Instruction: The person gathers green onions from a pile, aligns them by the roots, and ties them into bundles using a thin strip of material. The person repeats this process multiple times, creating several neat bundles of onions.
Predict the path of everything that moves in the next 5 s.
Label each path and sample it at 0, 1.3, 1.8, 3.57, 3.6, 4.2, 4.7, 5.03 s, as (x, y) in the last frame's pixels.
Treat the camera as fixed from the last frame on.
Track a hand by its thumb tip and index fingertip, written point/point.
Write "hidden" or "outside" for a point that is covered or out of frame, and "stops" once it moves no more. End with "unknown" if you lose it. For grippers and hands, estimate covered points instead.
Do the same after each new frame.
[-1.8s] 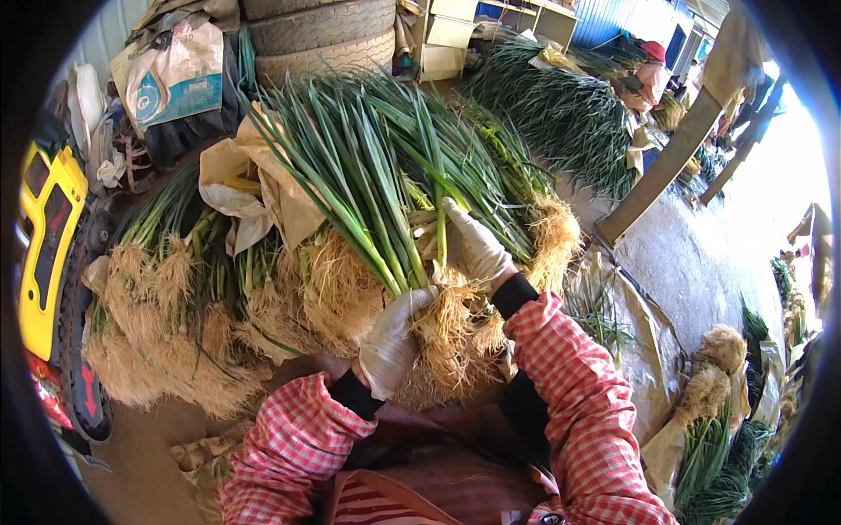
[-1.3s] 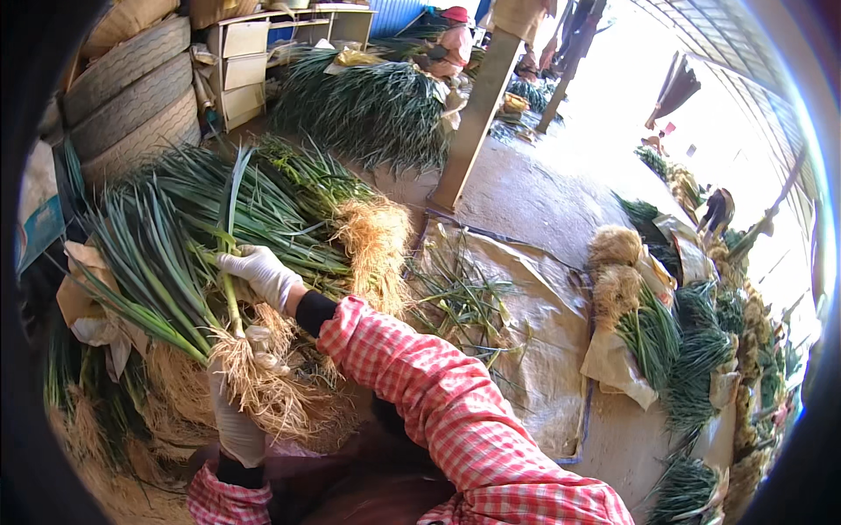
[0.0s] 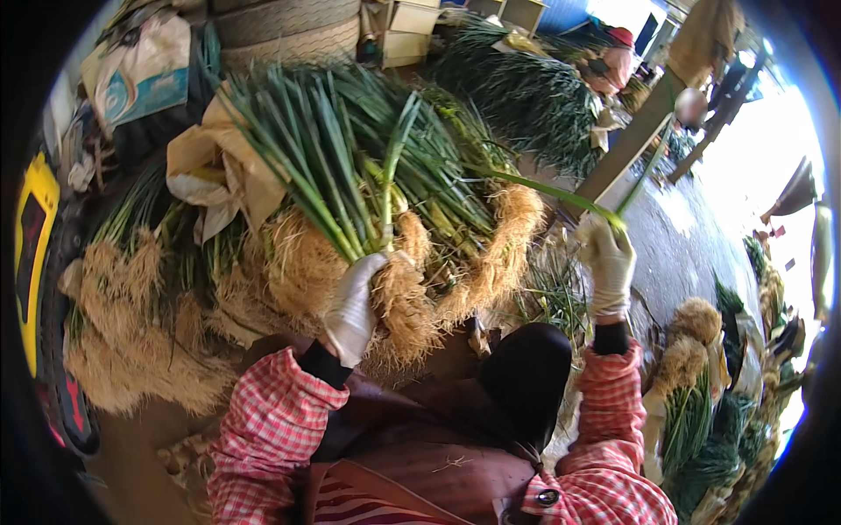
left hand: (377, 257)/(386, 250) (382, 265)/(408, 256) (373, 259)/(400, 257) (394, 252)/(401, 255) (396, 250)/(402, 255) (396, 261)/(401, 255) (400, 256)/(404, 255) (393, 252)/(399, 249)
right hand: (595, 229)/(593, 225) (391, 206)/(382, 216) (389, 210)/(383, 222) (402, 232)/(395, 236) (404, 220)/(397, 221) (391, 248)/(393, 242) (407, 246)/(397, 251) (503, 256)/(500, 248)

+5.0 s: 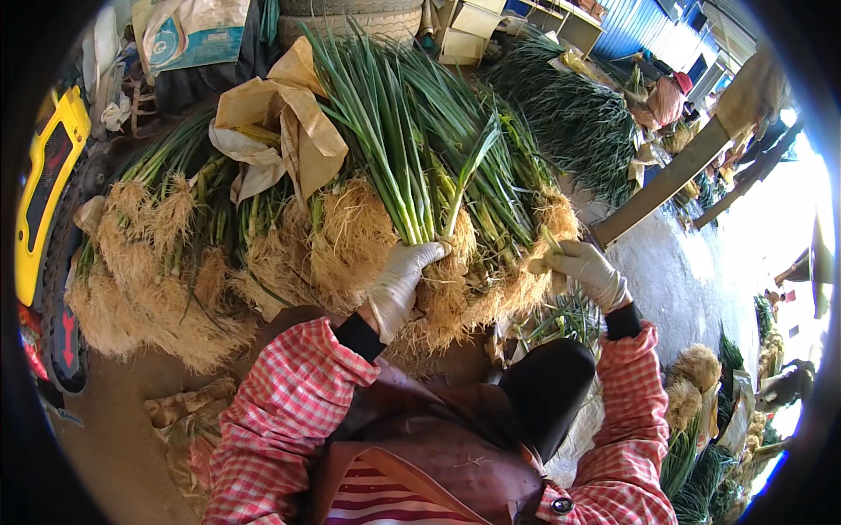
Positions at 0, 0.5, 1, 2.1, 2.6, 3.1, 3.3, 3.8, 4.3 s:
bunch of long green onions: (401, 184) (414, 189) (412, 183) (407, 198) (442, 192) (492, 147) (472, 134) (363, 90) (360, 122)
left hand: (444, 246)/(448, 244) (445, 251)/(453, 256) (419, 264)/(432, 256) (432, 253)/(443, 252) (446, 283)/(446, 278) (367, 140)/(370, 119) (317, 92)/(324, 77) (173, 88)/(186, 47) (157, 102)/(178, 52)
right hand: (546, 269)/(542, 262) (451, 246)/(457, 244) (438, 273)/(431, 264) (430, 217)/(414, 217) (469, 185)/(455, 184) (598, 189)/(605, 179) (624, 191)/(616, 179) (628, 240)/(629, 231) (620, 201)/(618, 193)

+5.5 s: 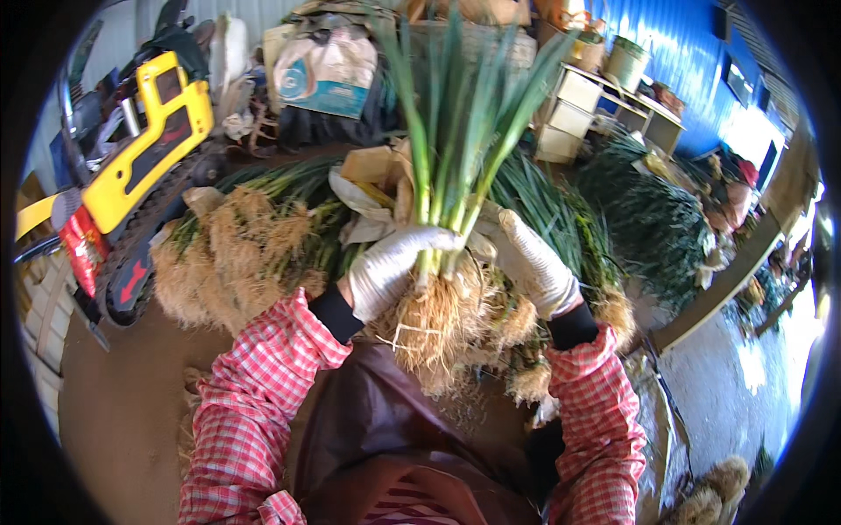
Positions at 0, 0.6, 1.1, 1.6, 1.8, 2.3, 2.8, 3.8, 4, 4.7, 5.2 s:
bunch of long green onions: (449, 184) (600, 264) (641, 265) (608, 242) (588, 247) (611, 256) (617, 258) (658, 270) (651, 266) (610, 257) (621, 251)
left hand: (454, 240)/(469, 239) (543, 309)/(557, 324) (497, 327)/(502, 322) (579, 256)/(574, 247) (545, 197)/(543, 205) (502, 335)/(504, 315) (564, 328)/(553, 315) (519, 307)/(526, 294) (555, 317)/(559, 298) (542, 313)/(540, 314) (528, 288)/(528, 292)
right hand: (511, 218)/(474, 206) (599, 258)/(564, 241) (648, 265)/(622, 246) (597, 292)/(572, 271) (578, 290)/(550, 268) (593, 261)/(574, 246) (592, 256)/(589, 252) (661, 270)/(642, 241) (650, 271)/(627, 241) (599, 266)/(575, 249) (598, 262)/(580, 240)

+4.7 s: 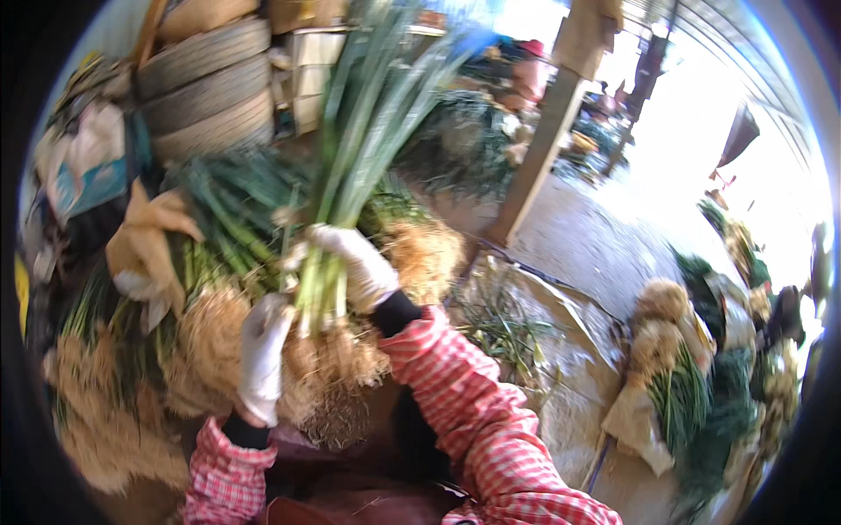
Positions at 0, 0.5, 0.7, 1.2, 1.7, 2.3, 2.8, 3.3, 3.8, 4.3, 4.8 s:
bunch of long green onions: (339, 210) (352, 195) (356, 195) (366, 202) (333, 245) (209, 271) outside outside outside hidden hidden
armful of untrimmed green onions: hidden hidden hidden hidden hidden hidden hidden hidden (327, 256) (331, 270) (333, 274)
left hand: (299, 310)/(303, 309) (275, 290)/(281, 293) (256, 302)/(264, 308) (262, 292)/(253, 253) (334, 311)/(307, 265) (216, 324)/(196, 304) outside outside outside (130, 357)/(132, 328) (332, 341)/(332, 343)
right hand: (323, 230)/(298, 224) (321, 225)/(300, 210) (329, 218)/(306, 205) (356, 214)/(324, 201) (326, 226)/(300, 213) (211, 255)/(189, 256) (294, 241)/(268, 242) (407, 225)/(393, 216) (371, 236)/(378, 224) (387, 282)/(393, 252) (422, 299)/(435, 296)

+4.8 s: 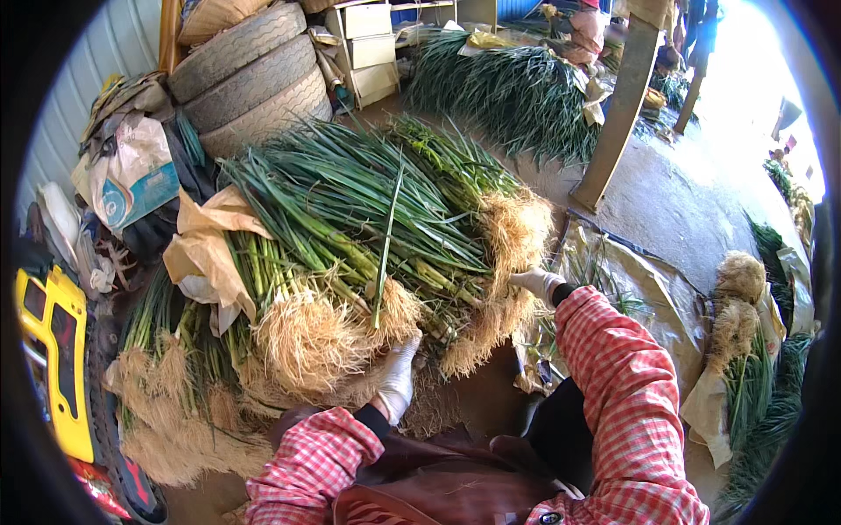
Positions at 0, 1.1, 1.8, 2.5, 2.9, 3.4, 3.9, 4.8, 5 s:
armful of untrimmed green onions: (414, 262) (387, 220) (421, 241) (359, 236) stops
handful of short green onions: (473, 184) (473, 184) (473, 184) (479, 187) (481, 190) (409, 166) (422, 229) stops
leafy green weed: hidden hidden hidden hidden hidden hidden (399, 185) (462, 100) (545, 70)
left hand: (418, 335)/(417, 335) (391, 274)/(402, 258) (408, 290)/(422, 290) (388, 323)/(404, 322) (373, 336)/(382, 317) (360, 311)/(386, 291) (371, 301)/(393, 285) (380, 287)/(400, 272) (388, 292)/(394, 267)
right hand: (509, 278)/(521, 273) (445, 235)/(429, 243) (511, 247)/(507, 248) (489, 232)/(509, 194) (483, 233)/(493, 225) (424, 209)/(426, 197) (440, 239)/(448, 222) (518, 61)/(511, 65) (638, 12)/outside

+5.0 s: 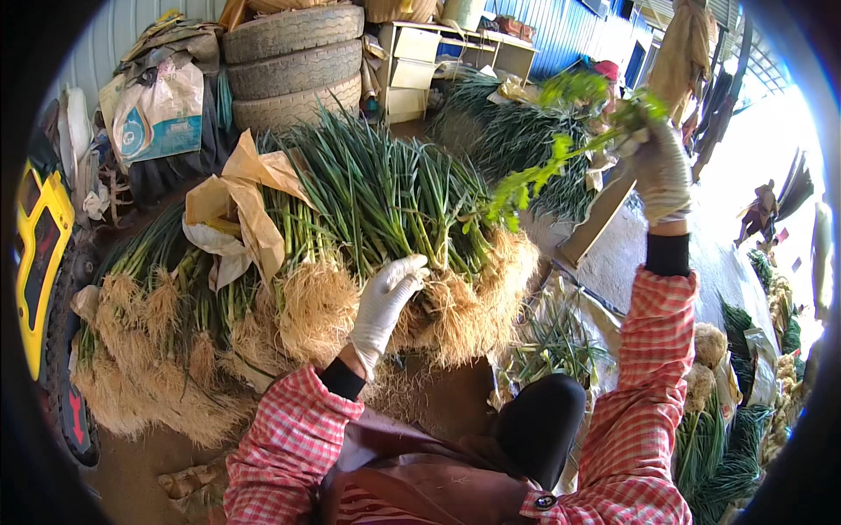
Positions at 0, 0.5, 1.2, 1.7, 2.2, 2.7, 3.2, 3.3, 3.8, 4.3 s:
leafy green weed: (578, 138) (539, 172) (249, 226) (599, 225) hidden hidden hidden hidden hidden hidden
small bunch of green onions: hidden hidden hidden hidden hidden (465, 221) (421, 251) (419, 254) (428, 261) (440, 264)
left hand: (416, 273)/(419, 258) (498, 346)/(488, 267) (274, 268)/(286, 247) (385, 268)/(403, 252) (403, 254)/(418, 265) (438, 264)/(446, 256) (415, 267)/(426, 270) (417, 271)/(426, 274) (424, 272)/(441, 282) (442, 293)/(448, 296)
right hand: (647, 111)/(633, 99) (653, 122)/(627, 88) (396, 155)/(337, 133) (714, 185)/(697, 169) (497, 242)/(501, 247) (468, 226)/(474, 232) (419, 294)/(433, 289) (432, 282)/(441, 282) (461, 265)/(467, 269) (438, 242)/(432, 268)

